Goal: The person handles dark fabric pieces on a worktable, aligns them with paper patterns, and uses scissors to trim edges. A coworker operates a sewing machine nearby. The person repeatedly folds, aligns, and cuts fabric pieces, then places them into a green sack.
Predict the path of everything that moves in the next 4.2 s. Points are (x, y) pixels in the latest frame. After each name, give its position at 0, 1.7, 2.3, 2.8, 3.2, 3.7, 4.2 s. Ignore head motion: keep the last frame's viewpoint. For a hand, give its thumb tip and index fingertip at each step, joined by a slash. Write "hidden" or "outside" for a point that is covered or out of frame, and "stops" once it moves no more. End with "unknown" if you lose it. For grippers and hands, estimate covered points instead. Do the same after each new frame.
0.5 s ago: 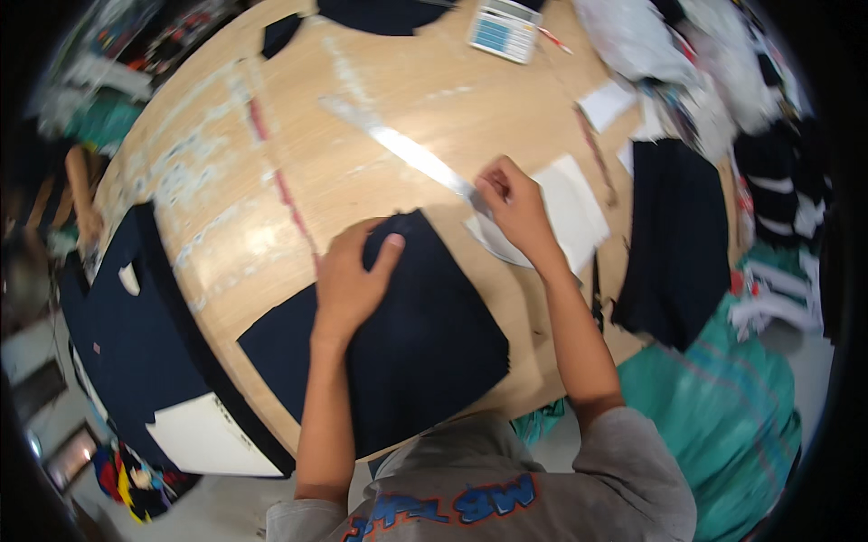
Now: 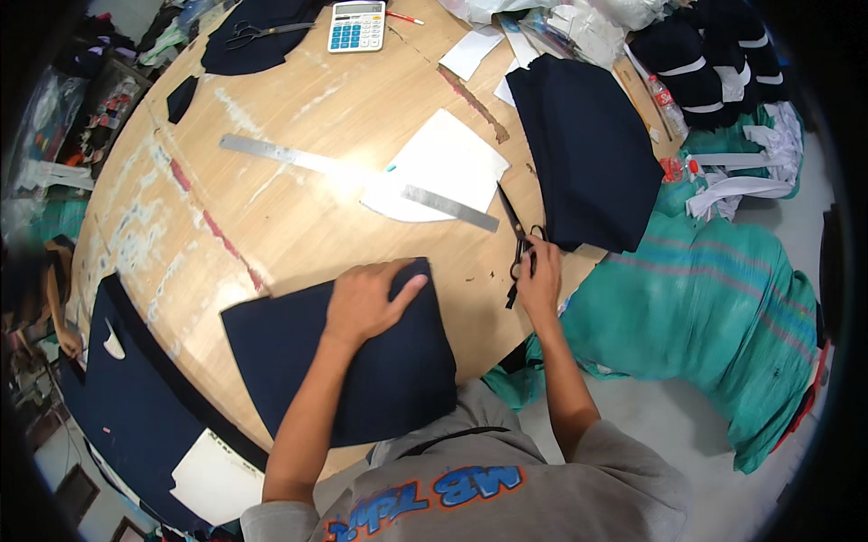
black-handled tailor scissors: (521, 237) (467, 386) (478, 381) (473, 383) (483, 387) (481, 393) (476, 389)
left hand: (415, 275)/(399, 258) (404, 422)/(392, 399) (410, 421)/(394, 398) (411, 410)/(401, 389) (415, 400)/(399, 380) (410, 391)/(405, 390) (410, 391)/(405, 390)
right hand: (521, 252)/(526, 235) (475, 416)/(480, 383) (489, 414)/(489, 375) (480, 414)/(478, 376) (488, 417)/(485, 379) (482, 422)/(482, 387) (476, 418)/(478, 384)

